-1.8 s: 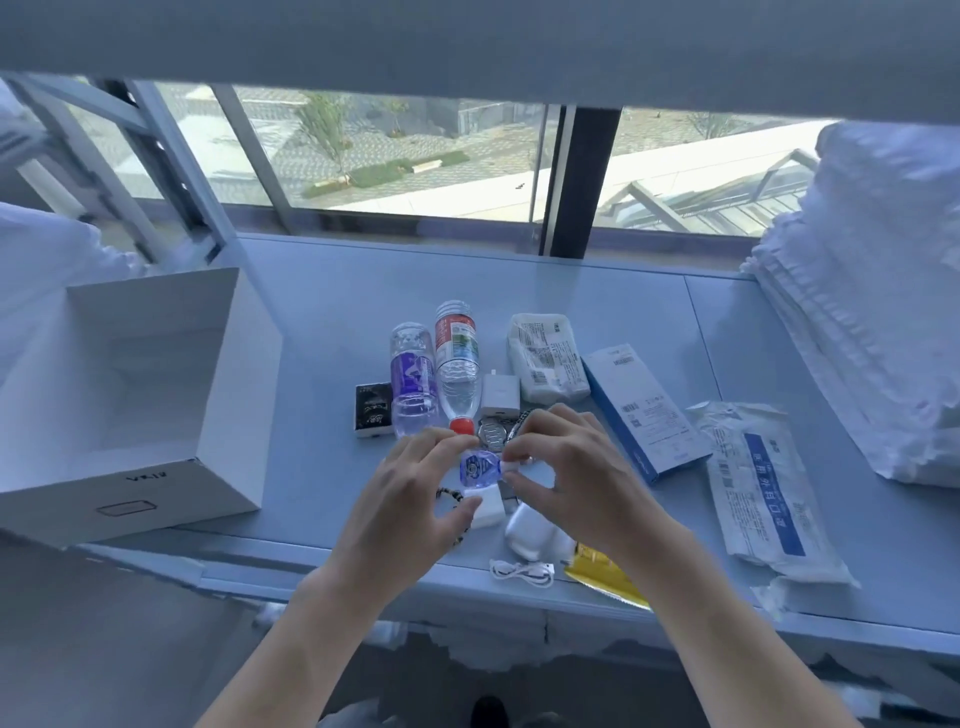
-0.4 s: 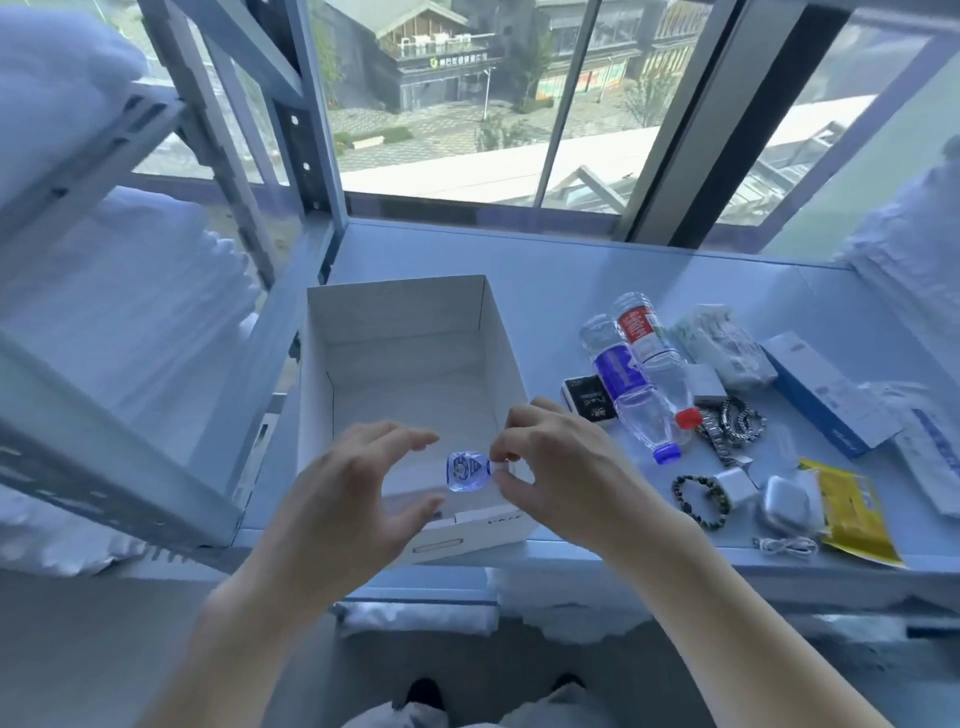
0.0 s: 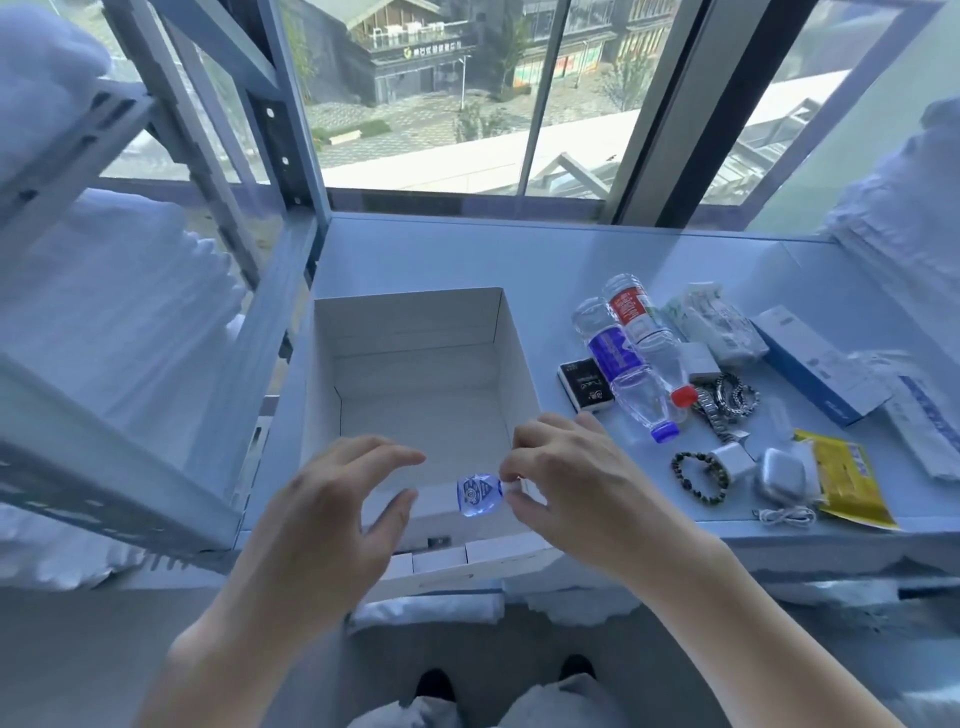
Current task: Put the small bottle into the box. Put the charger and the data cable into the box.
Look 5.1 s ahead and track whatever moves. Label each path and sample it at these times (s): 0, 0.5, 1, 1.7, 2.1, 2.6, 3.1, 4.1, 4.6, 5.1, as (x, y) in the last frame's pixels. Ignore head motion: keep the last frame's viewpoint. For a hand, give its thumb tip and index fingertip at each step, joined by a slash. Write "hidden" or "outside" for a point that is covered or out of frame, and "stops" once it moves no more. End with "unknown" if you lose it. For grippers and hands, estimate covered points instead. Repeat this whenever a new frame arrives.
small clear blue bottle: (478, 494) (492, 506) (501, 506) stops
coiled white data cable: (786, 516) (786, 516) (786, 516) (786, 516) (786, 516) (786, 516) (786, 516) (769, 493) (757, 491) (762, 490)
yellow wipes packet: (847, 480) (847, 480) (847, 480) (847, 480) (847, 480) (847, 480) (847, 480) (847, 480) (853, 504) (891, 519)
left hand: (409, 497)/(424, 461) (396, 497)/(415, 471) (397, 499)/(415, 474) (427, 465)/(434, 436) (540, 439)/(548, 412) (711, 451)/(723, 427) (733, 511)/(740, 485) (764, 508)/(766, 488) (756, 509)/(759, 489) (767, 509)/(766, 489)
right hand: (510, 475)/(509, 489) (536, 469)/(524, 483) (529, 475)/(506, 472) (517, 455)/(499, 418) (625, 452)/(602, 399) (826, 483)/(802, 449) (841, 505)/(835, 502) (839, 482)/(819, 457) (834, 465)/(795, 463) (835, 457)/(807, 452)

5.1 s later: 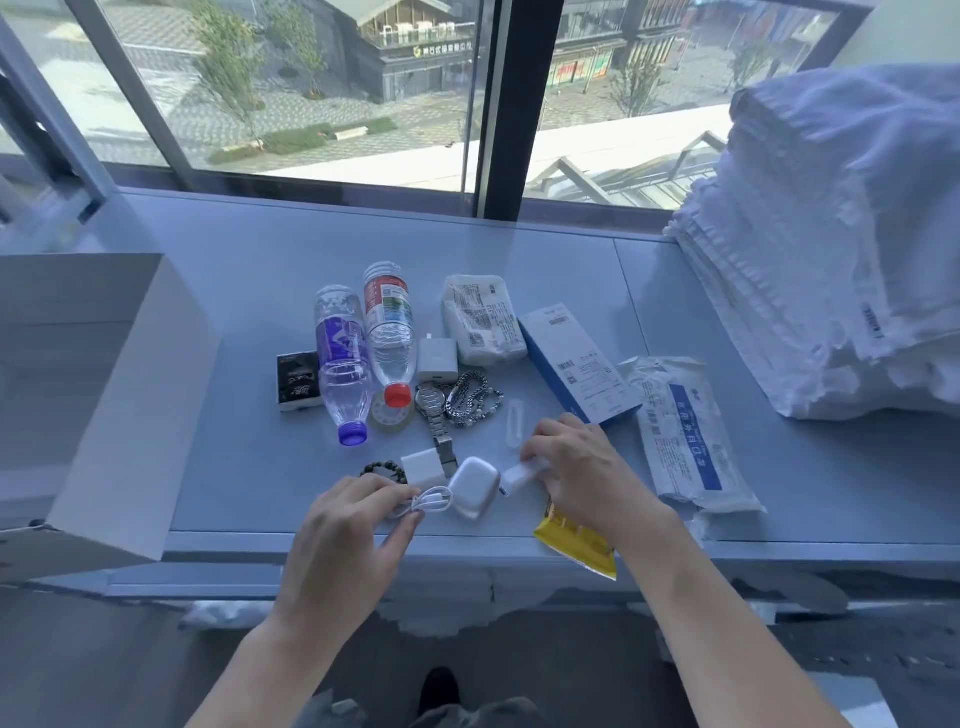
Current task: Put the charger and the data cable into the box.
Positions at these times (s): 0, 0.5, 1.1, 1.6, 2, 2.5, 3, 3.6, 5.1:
coiled white data cable: (425, 501) (293, 472) outside outside outside outside hidden hidden hidden
white stick-shaped charger with dark tip: (523, 474) (449, 414) (75, 405) outside outside outside hidden hidden hidden
small translucent plastic tube: (514, 422) (514, 422) (514, 422) (514, 422) (514, 422) (514, 422) (514, 422) (514, 422) (376, 437)
yellow wipes packet: (578, 540) (580, 509) stops
left hand: (414, 523)/(415, 500) (271, 487)/(269, 458) outside outside outside outside (66, 432)/(88, 410) (327, 437)/(337, 421) (350, 467)/(349, 409)
right hand: (545, 468)/(520, 462) (453, 437)/(453, 411) (119, 423)/(103, 402) (30, 458)/(11, 440) outside outside (188, 465)/(198, 407) (482, 449)/(485, 416) (381, 449)/(376, 430)

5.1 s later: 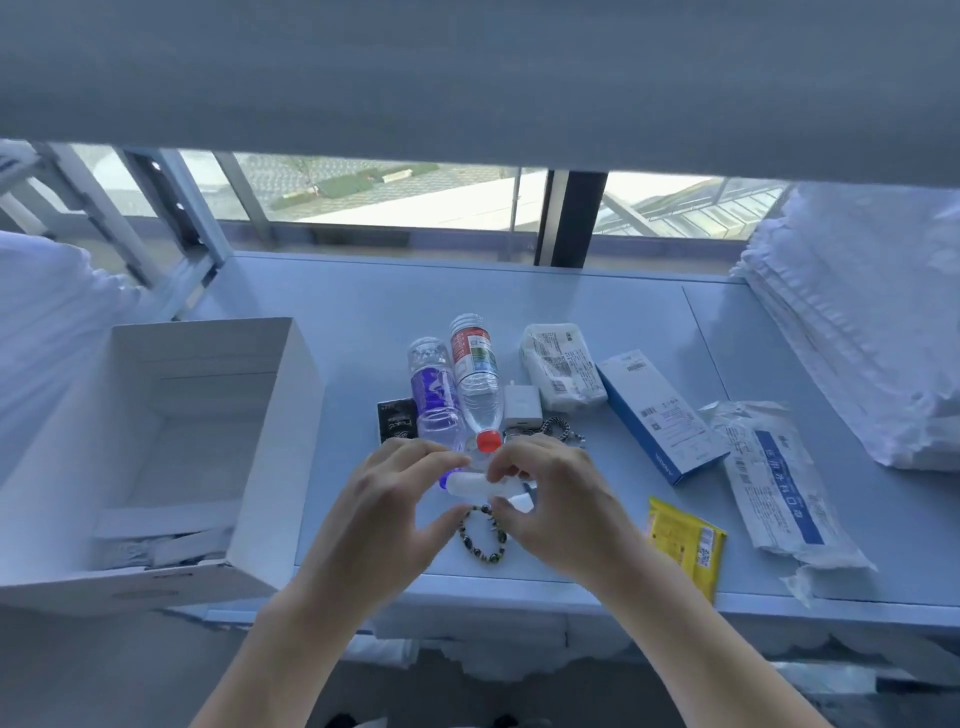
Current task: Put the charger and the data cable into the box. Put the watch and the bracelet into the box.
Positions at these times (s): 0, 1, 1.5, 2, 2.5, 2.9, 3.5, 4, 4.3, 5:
small translucent plastic tube: (483, 485) (116, 512) (85, 551) hidden hidden hidden hidden hidden hidden hidden
dark beaded bracelet: (483, 534) (483, 534) (483, 534) (483, 534) (483, 534) (483, 534) (495, 535) (463, 532) (450, 532) (437, 538)
left hand: (469, 515)/(466, 461) (71, 535)/(78, 503) (33, 517)/(42, 495) (84, 511)/(94, 490) (268, 499)/(281, 483) (440, 536)/(458, 512) (505, 559)/(516, 496) (464, 552)/(472, 521) (450, 551)/(451, 521) (432, 543)/(446, 530)
right hand: (495, 498)/(491, 481) (112, 519)/(93, 506) (106, 535)/(99, 503) (182, 508)/(163, 470) (361, 518)/(353, 481) (547, 564)/(533, 532) (652, 580)/(635, 547) (579, 490)/(562, 468) (525, 485)/(525, 480) (556, 437)/(546, 435)

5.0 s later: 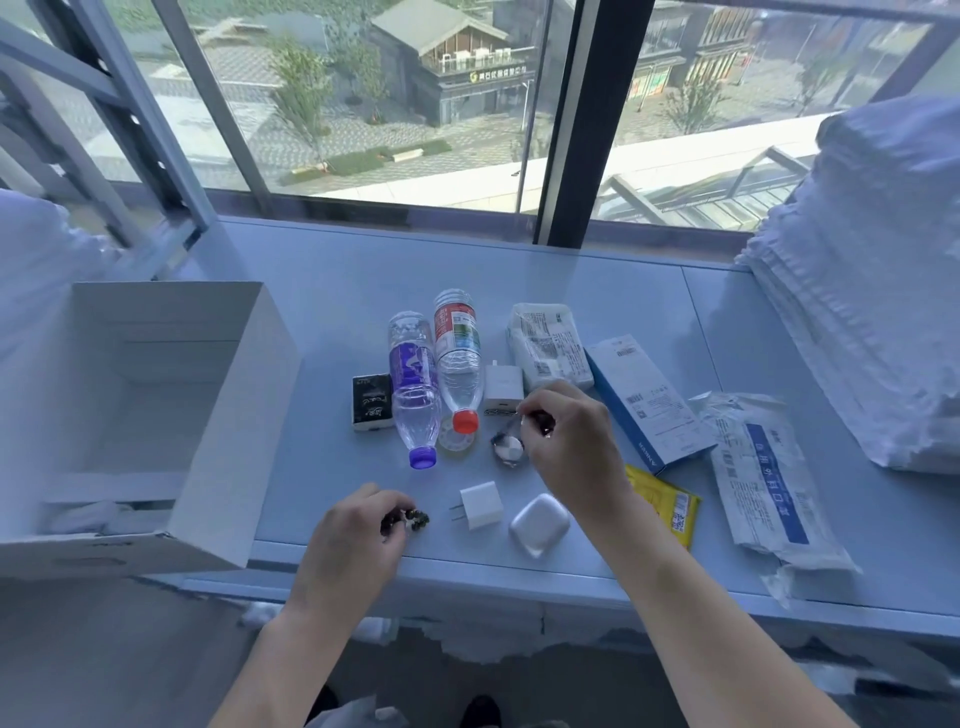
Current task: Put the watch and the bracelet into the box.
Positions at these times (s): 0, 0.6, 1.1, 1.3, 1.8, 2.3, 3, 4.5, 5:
dark beaded bracelet: (405, 519) (294, 474) (177, 399) (109, 404) (87, 434) (130, 408) (174, 380) (169, 403) (169, 403)
silver metal wristwatch: (510, 444) (415, 446) (195, 441) (150, 418) (145, 440) (177, 417) (203, 397) (175, 391) (214, 395)
left hand: (398, 524)/(414, 511) (308, 460)/(336, 440) (179, 472)/(159, 419) (88, 436)/(91, 418) (86, 437)/(27, 455) (117, 417)/(98, 421) (115, 387)/(143, 384) (52, 412)/(87, 378) (79, 439)/(72, 360)
right hand: (534, 420)/(524, 417) (419, 384)/(396, 379) (146, 362)/(99, 360) (124, 364)/(72, 363) (54, 462)/(72, 425) (176, 403)/(162, 419) (199, 401)/(197, 379) (154, 431)/(127, 366) (154, 420)/(162, 377)

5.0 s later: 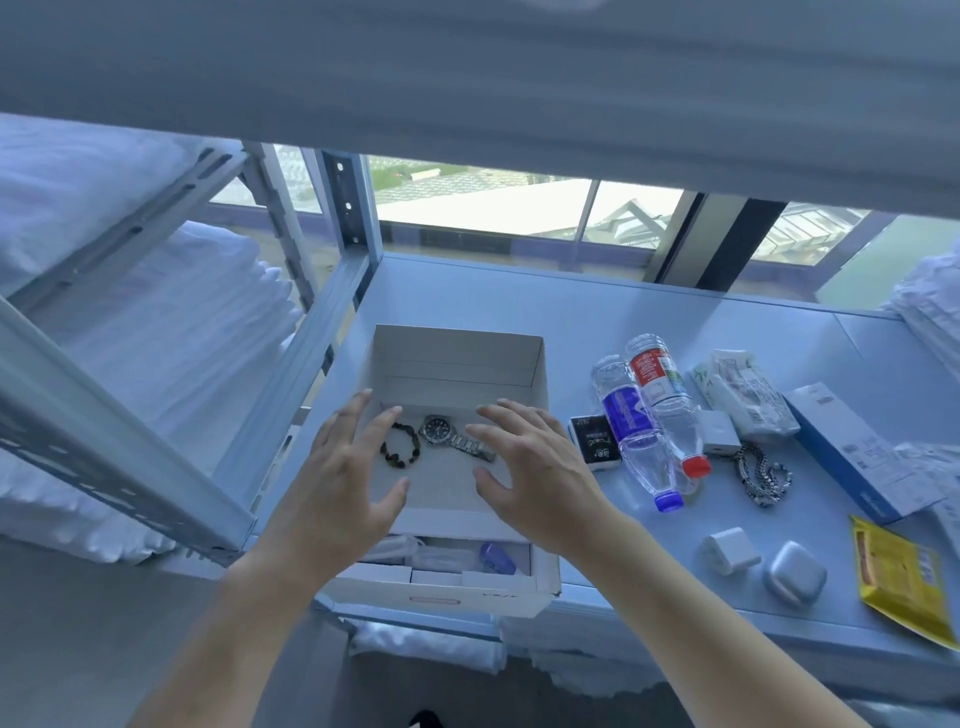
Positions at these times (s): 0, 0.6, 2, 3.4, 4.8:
silver chain bracelet: (763, 476) (763, 476) (763, 476) (763, 476) (802, 493)
left hand: (409, 480)/(397, 404) (403, 456)/(418, 422) (466, 498)/(445, 433) (739, 525)/(713, 448) (830, 527)/(816, 481)
right hand: (478, 464)/(468, 421) (488, 493)/(479, 479) (479, 510)/(500, 452) (787, 529)/(776, 469) (844, 504)/(842, 496)

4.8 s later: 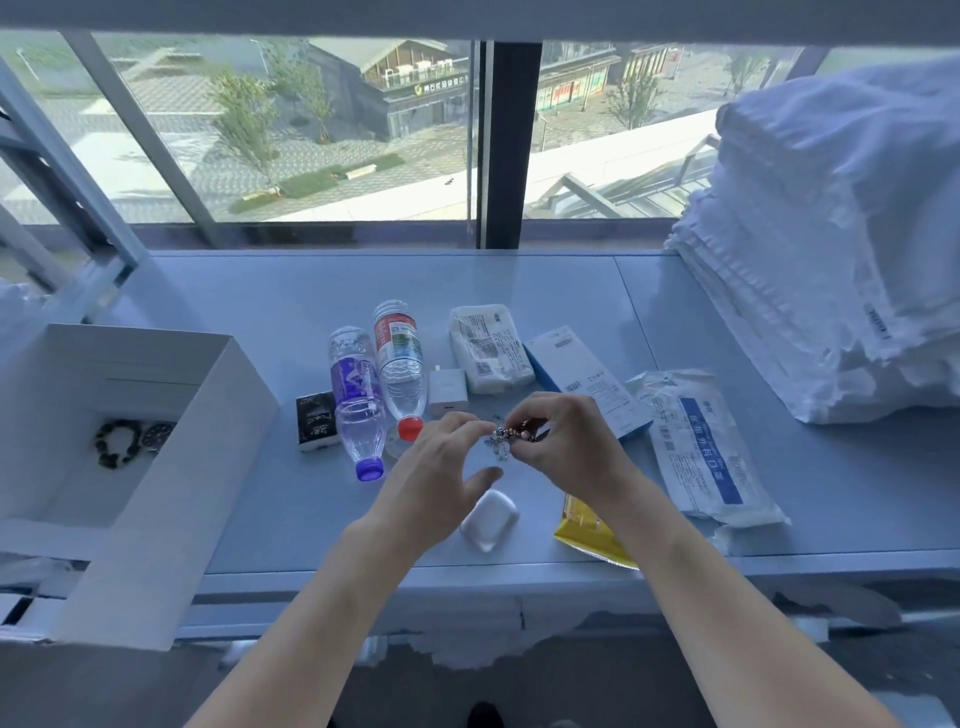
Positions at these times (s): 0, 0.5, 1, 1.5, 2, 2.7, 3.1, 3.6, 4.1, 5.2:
silver chain bracelet: (506, 438) (424, 388) (177, 319) (39, 363) (127, 450) (152, 469) (136, 476) (154, 471) (138, 472) (142, 467)
left hand: (497, 469)/(493, 425) (391, 400)/(394, 390) (98, 336)/(103, 320) outside (41, 448)/(48, 450) (54, 469)/(53, 455) (22, 441)/(56, 461) (49, 501)/(64, 511) (64, 517)/(91, 509) (62, 506)/(99, 474)
right hand: (513, 443)/(507, 435) (447, 394)/(431, 382) (173, 319)/(136, 304) (11, 371)/outside (133, 432)/(111, 445) (165, 426)/(157, 429) (154, 417)/(147, 430) (164, 442)/(151, 439) (151, 518)/(145, 489) (123, 550)/(149, 458)

